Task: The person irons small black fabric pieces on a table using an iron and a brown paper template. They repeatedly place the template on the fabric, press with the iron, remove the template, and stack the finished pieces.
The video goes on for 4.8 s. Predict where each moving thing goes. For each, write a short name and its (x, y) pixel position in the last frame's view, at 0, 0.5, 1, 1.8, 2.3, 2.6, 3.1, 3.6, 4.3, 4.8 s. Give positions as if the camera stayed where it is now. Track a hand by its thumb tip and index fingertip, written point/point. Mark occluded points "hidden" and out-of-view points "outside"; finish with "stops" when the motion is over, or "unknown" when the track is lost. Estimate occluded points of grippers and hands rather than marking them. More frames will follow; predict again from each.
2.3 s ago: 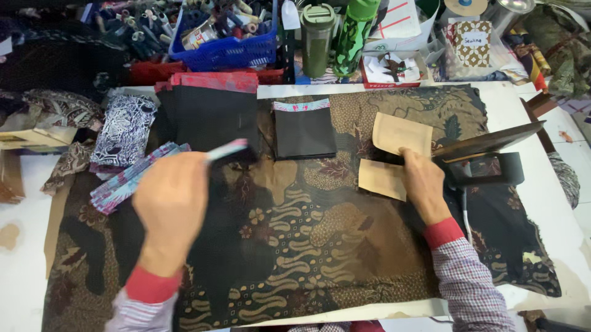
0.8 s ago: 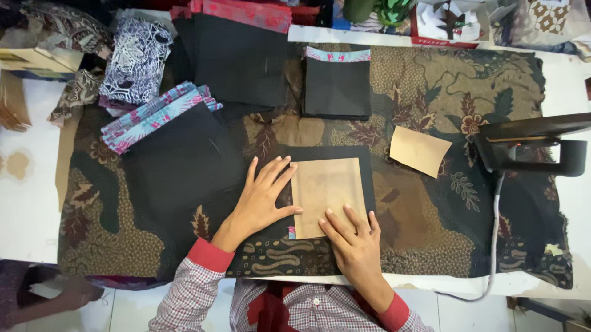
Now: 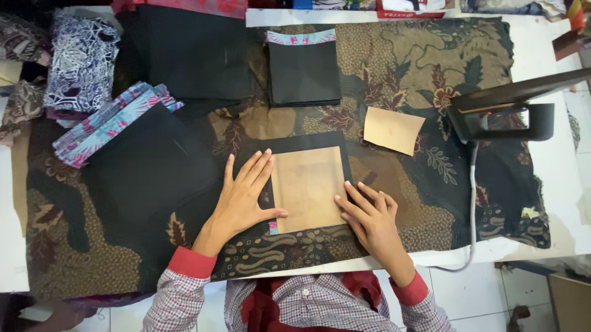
left hand: (287, 216)/(270, 157) (285, 230)/(271, 158) (287, 229)/(273, 158) (288, 229)/(274, 159) (289, 229)/(274, 159) (289, 228)/(275, 158) (289, 229)/(274, 159) (292, 228)/(275, 159) (325, 220)/(344, 179) (330, 213)/(365, 189)
right hand: (344, 216)/(338, 198) (346, 215)/(340, 196) (348, 216)/(341, 196) (349, 215)/(342, 195) (349, 214)/(343, 194) (351, 214)/(342, 194) (350, 214)/(342, 195) (351, 213)/(342, 195) (354, 220)/(374, 196) (351, 225)/(359, 209)

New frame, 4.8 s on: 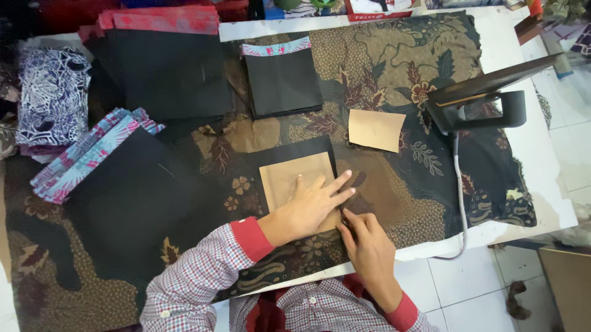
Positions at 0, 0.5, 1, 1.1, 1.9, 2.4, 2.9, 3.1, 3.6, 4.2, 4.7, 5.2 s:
clothes iron: (482, 99) (482, 99) (457, 142) (425, 189) (353, 216) (344, 192) (337, 178) (338, 176) (363, 224) (479, 113) (475, 111) (475, 111)
small brown paper card: (376, 130) (376, 130) (376, 130) (376, 130) (376, 130) (376, 130) (376, 130) (376, 130) (376, 130) (376, 130) (376, 127) (344, 188)
left hand: (320, 216)/(350, 188) (317, 226)/(342, 199) (318, 228)/(342, 200) (319, 227)/(343, 199) (315, 223)/(330, 194) (307, 218)/(314, 180) (306, 219)/(313, 182) (306, 217)/(313, 180) (306, 222)/(330, 167) (305, 221)/(330, 172) (306, 219)/(332, 170) (308, 219)/(334, 157)
right hand: (341, 226)/(347, 210) (417, 188)/(452, 173) (468, 142)/(478, 149) (433, 175)/(442, 176) (364, 206)/(389, 211) (353, 180)/(378, 183) (341, 162)/(366, 163) (341, 161)/(365, 161) (364, 211)/(386, 210) (479, 131)/(488, 119) (377, 143)/(381, 114) (362, 199)/(338, 181)

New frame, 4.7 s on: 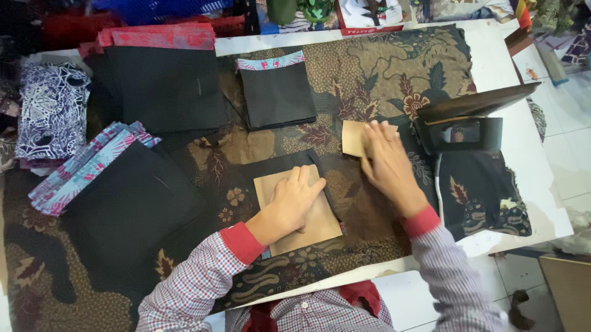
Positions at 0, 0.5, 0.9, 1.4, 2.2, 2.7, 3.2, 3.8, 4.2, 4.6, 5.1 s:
clothes iron: (464, 123) (464, 123) (464, 123) (464, 123) (464, 123) (464, 123) (464, 123) (461, 122) (412, 186) (316, 294) (305, 284)
small brown paper card: (364, 139) (335, 200) (315, 172) (329, 132) (374, 127) stops
left hand: (299, 231)/(323, 181) (301, 230)/(324, 169) (296, 233)/(310, 163) (298, 231)/(305, 162) (241, 228)/(241, 215) (261, 246)/(259, 226) (273, 243)/(270, 213) (275, 244)/(272, 213) (275, 247)/(272, 216) (271, 247)/(268, 217) (260, 231)/(269, 218)
right hand: (366, 154)/(369, 127) (353, 210)/(329, 192) (333, 179)/(310, 166) (347, 145)/(331, 127) (291, 236)/(275, 205) (291, 237)/(277, 205) (290, 236)/(278, 203) (450, 139)/(490, 131) (427, 182)/(427, 171) (317, 294)/(334, 274) (300, 285)/(320, 269)

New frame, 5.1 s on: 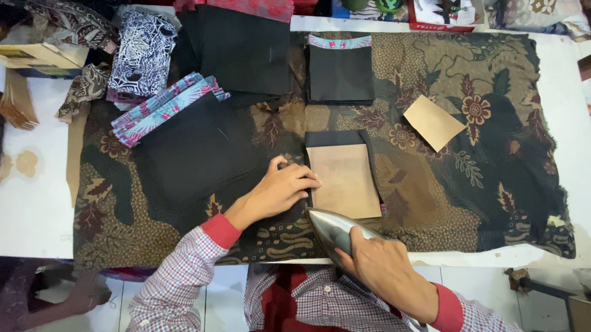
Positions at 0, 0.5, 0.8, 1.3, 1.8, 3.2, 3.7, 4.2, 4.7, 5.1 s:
clothes iron: (349, 245) (341, 228) (339, 222) (334, 206) (332, 196) (361, 171) (520, 112) stops
small brown paper card: (434, 123) (434, 123) (434, 123) (434, 123) (434, 123) (434, 123) (434, 123) (434, 116) (294, 155) (309, 157)
black fabric piece with floral trim: (335, 137) (340, 136) (340, 137) (343, 135) (343, 136) (322, 140) (335, 138) (336, 139) (348, 136) (352, 137)
left hand: (308, 197)/(318, 186) (316, 186)/(319, 184) (306, 168)/(315, 165) (314, 163)/(314, 163) (308, 145)/(308, 146) (332, 214)/(334, 198) (336, 201)/(331, 184) (338, 199)/(330, 184) (335, 191)/(326, 177) (338, 190)/(332, 185)
right hand: (337, 253)/(359, 243) (331, 227)/(352, 222) (331, 217)/(352, 214) (325, 199)/(347, 197) (324, 186)/(345, 187) (361, 145)/(377, 136) (531, 122)/(543, 117) (419, 122)/(421, 109) (313, 166)/(293, 164) (324, 167)/(307, 163)

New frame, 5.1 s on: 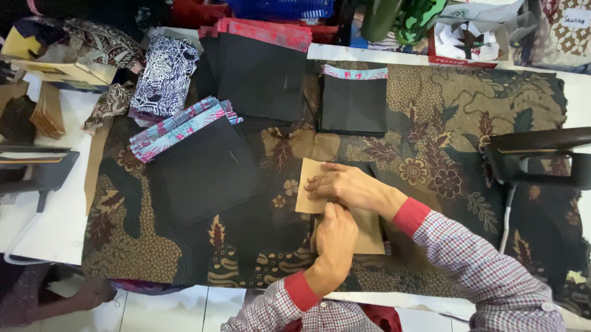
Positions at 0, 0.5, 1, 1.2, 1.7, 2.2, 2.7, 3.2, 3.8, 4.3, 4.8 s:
clothes iron: (540, 160) (540, 160) (540, 160) (540, 160) (540, 160) (540, 160) (540, 160) (540, 160) (540, 160) (531, 163) (416, 209)
small brown paper card: (315, 186) (322, 160) (460, 152) stops
black fabric piece with floral trim: (360, 169) (338, 179) (346, 169) (346, 171) (344, 172) (345, 174) (347, 176) (346, 181) stops
left hand: (342, 222)/(336, 215) (356, 218)/(356, 211) (370, 209)/(372, 206) (372, 207)/(375, 203) (369, 211)/(379, 196) (370, 209)/(377, 196) (371, 210)/(379, 195) (369, 214)/(378, 196) (367, 216)/(380, 200) (367, 219)/(378, 204) (364, 220)/(376, 205)
right hand: (329, 199)/(311, 194) (342, 173)/(320, 164) (403, 179)/(408, 170) (382, 184)/(387, 177) (376, 177)/(376, 161) (380, 180)/(383, 172) (384, 186)/(380, 165) (386, 196)/(383, 177) (494, 199)/(536, 202) (525, 166)/(541, 172) (395, 193)/(424, 193)

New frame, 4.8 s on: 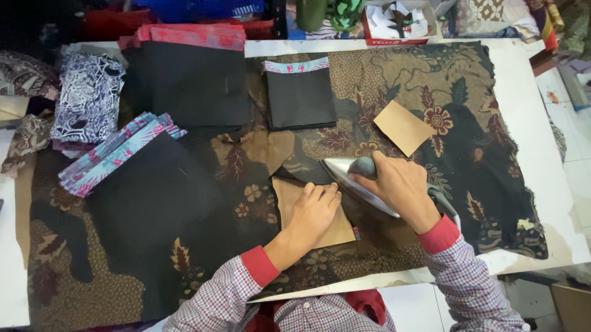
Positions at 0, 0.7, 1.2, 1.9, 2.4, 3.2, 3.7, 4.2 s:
clothes iron: (374, 186) (385, 183) (385, 183) (385, 183) (385, 183) (385, 183) (347, 169) (313, 167)
black fabric piece with floral trim: (305, 175) (290, 175) (285, 178) (282, 176) (278, 177) (297, 177) (296, 179) (305, 186)
left hand: (329, 208)/(337, 191) (270, 198)/(267, 186) (274, 202)/(273, 187) (277, 203)/(275, 186) (278, 206)/(272, 186) (280, 207)/(275, 185) (280, 208)/(274, 191) (272, 202)/(268, 191)
right hand: (351, 176)/(378, 170) (303, 206)/(290, 186) (289, 195)/(289, 167) (275, 172)/(279, 168) (276, 182)/(273, 175) (302, 191)/(305, 171) (321, 168)/(351, 155) (289, 183)/(312, 161)

